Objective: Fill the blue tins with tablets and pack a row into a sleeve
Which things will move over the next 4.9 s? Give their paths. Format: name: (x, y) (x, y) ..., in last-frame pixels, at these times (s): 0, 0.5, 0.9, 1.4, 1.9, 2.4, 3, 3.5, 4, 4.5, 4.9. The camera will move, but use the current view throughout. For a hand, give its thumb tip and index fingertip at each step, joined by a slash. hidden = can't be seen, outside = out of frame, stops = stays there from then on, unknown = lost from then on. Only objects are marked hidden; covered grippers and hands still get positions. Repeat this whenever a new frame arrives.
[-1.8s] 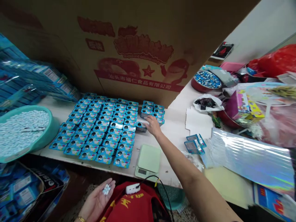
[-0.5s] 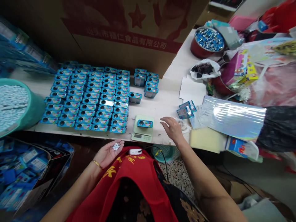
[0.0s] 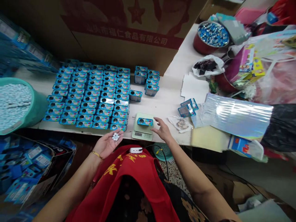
blue tin: (145, 122) (145, 122) (144, 119) (142, 118) (142, 118) (142, 118) (140, 120) (144, 121) (139, 112) (134, 103) (135, 101)
handful of white tablets: (116, 136) (119, 132) (121, 131) (129, 134) (125, 126) (112, 134) (103, 141) (95, 150) (126, 127) (113, 134) (105, 141)
left hand: (114, 133)/(119, 129) (117, 127)/(123, 125) (122, 129)/(125, 124) (132, 134)/(136, 127) (130, 127)/(132, 120) (112, 131)/(115, 129) (103, 137)/(106, 135) (97, 146)/(98, 142) (124, 122)/(128, 122) (115, 128)/(116, 130) (106, 135)/(107, 135)
right hand: (152, 129)/(154, 118) (148, 126)/(148, 119) (147, 123)/(147, 116) (131, 135)/(129, 133) (144, 119)/(141, 118) (157, 120)/(157, 114) (140, 115)/(139, 109) (131, 104)/(130, 105) (135, 116)/(132, 113) (137, 107)/(135, 100) (139, 81)/(139, 70)

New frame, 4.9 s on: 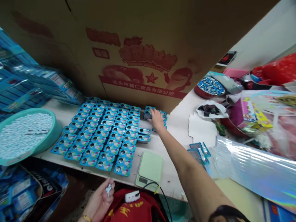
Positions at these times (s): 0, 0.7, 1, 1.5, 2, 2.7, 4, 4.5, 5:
blue tin: (148, 114) (164, 138) (166, 153) (169, 156) (165, 165) (158, 168) (148, 169) (154, 172) (157, 175)
blue tin: (150, 109) (167, 133) (169, 148) stops
handful of white tablets: (108, 189) (110, 185) (117, 187) (116, 196) (116, 195) (118, 190) (141, 167) (143, 166) (146, 168)
left hand: (111, 181)/(112, 181) (113, 175)/(113, 177) (119, 179)/(120, 180) (119, 188)/(120, 189) (119, 186)/(121, 188) (118, 192)/(121, 179) (139, 158)/(143, 159) (145, 159)/(147, 159) (148, 160)/(150, 160)
right hand: (149, 120)/(150, 111) (167, 140)/(165, 124) (169, 157)/(169, 144) (173, 163)/(174, 157) (170, 174)/(169, 164) (180, 175)/(178, 166) (156, 174)/(152, 165) (154, 179)/(148, 170) (158, 183)/(152, 173)

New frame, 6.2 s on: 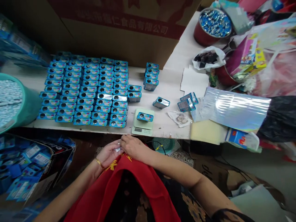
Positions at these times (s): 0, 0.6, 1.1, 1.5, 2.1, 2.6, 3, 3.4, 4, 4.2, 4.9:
blue tin: (145, 117) (145, 117) (145, 117) (145, 117) (143, 116) (133, 74) (134, 83) stops
blue tin: (161, 103) (161, 103) (161, 103) (161, 103) (161, 103) (161, 103) (161, 103) (150, 108) (146, 119) stops
handful of white tablets: (118, 149) (118, 151) (131, 128) (116, 133) (102, 134) (94, 141) (96, 139) (112, 135) (116, 147) (115, 147) (118, 146)
left hand: (121, 146)/(125, 138) (121, 148)/(125, 142) (133, 124)/(136, 121) (117, 129)/(120, 125) (103, 131)/(105, 126) (94, 137)/(95, 131) (97, 136)/(98, 129) (114, 130)/(117, 126) (119, 139)/(123, 136) (118, 140)/(124, 136) (122, 139)/(122, 139)
right hand: (121, 147)/(122, 146) (122, 149)/(122, 148) (140, 122)/(138, 121) (153, 114)/(151, 113) (144, 122)/(144, 112) (136, 75)/(136, 71) (153, 92)/(153, 86) (153, 112)/(151, 103) (121, 148)/(118, 145) (121, 150)/(120, 149) (122, 148)/(122, 147)

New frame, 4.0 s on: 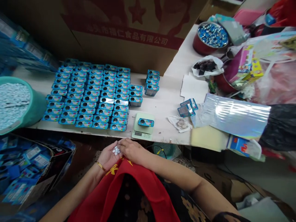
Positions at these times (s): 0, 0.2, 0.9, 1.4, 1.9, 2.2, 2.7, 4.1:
blue tin: (146, 123) (146, 123) (146, 123) (143, 122) (136, 75) (136, 83) stops
blue tin: (151, 89) (151, 89) (151, 89) (151, 89) (151, 91) (150, 92) (150, 94) (147, 120)
handful of white tablets: (116, 150) (115, 151) (118, 149) (120, 144) (107, 144) (105, 146) (110, 145) (116, 149)
left hand: (119, 142)/(123, 140) (118, 144)/(124, 140) (122, 142)/(122, 142) (122, 139)/(125, 138) (108, 138)/(111, 135) (107, 140)/(109, 137) (112, 138)/(115, 136) (120, 142)/(122, 142)
right hand: (120, 151)/(118, 149) (120, 153)/(119, 152) (122, 152)/(121, 151) (141, 130)/(139, 121) (139, 77)/(137, 69) (139, 81)/(138, 79) (152, 96)/(152, 96) (120, 150)/(118, 149)

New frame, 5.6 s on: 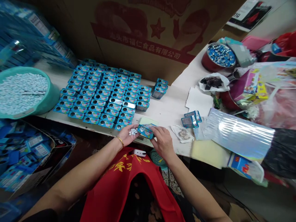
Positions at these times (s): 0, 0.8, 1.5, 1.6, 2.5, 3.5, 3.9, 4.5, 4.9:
blue tin: (146, 131) (151, 128) (151, 128) (151, 128) (146, 129) (150, 128) stops
handful of white tablets: (133, 131) (117, 143) (116, 143) (116, 143) (133, 130) (128, 131) (120, 140) (118, 144) (118, 144)
left hand: (135, 125)/(138, 125) (120, 139)/(122, 134) (118, 139)/(121, 134) (118, 139)/(121, 134) (135, 123)/(138, 124) (130, 125)/(133, 125) (122, 135)/(125, 133) (121, 139)/(123, 137) (121, 140)/(124, 138)
right hand: (152, 137)/(149, 128) (174, 129)/(176, 124) (158, 134)/(162, 124) (157, 134)/(161, 124) (150, 136)/(148, 126) (152, 133)/(153, 126) (168, 131)/(169, 126) (165, 133)/(167, 128) (151, 133)/(152, 124)

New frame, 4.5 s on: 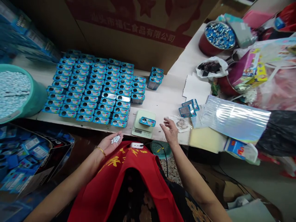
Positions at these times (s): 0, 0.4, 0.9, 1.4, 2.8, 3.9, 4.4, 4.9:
blue tin: (147, 121) (146, 121) (135, 103) stops
blue tin: (154, 82) (154, 82) (154, 82) (152, 81) (157, 118) (165, 120) (157, 118) (138, 108)
pair of blue tins: (157, 73) (157, 73) (157, 73) (154, 71) (161, 91) stops
pale green digital scale: (143, 125) (143, 125) (143, 125) (144, 122) (156, 125) stops
handful of white tablets: (115, 139) (115, 140) (116, 140) (135, 131) (126, 133) (144, 144) (131, 138) (119, 140)
left hand: (117, 134)/(120, 132) (118, 135)/(120, 133) (119, 136)/(121, 134) (138, 126)/(137, 123) (128, 129)/(131, 127) (149, 142)/(152, 137) (133, 135)/(136, 131) (122, 136)/(124, 131)
right hand: (162, 125)/(164, 119) (148, 126)/(148, 116) (138, 107)/(136, 100) (153, 82)/(156, 68) (160, 122)/(157, 119) (154, 148)/(149, 143) (161, 122)/(160, 115) (157, 100)/(156, 96)

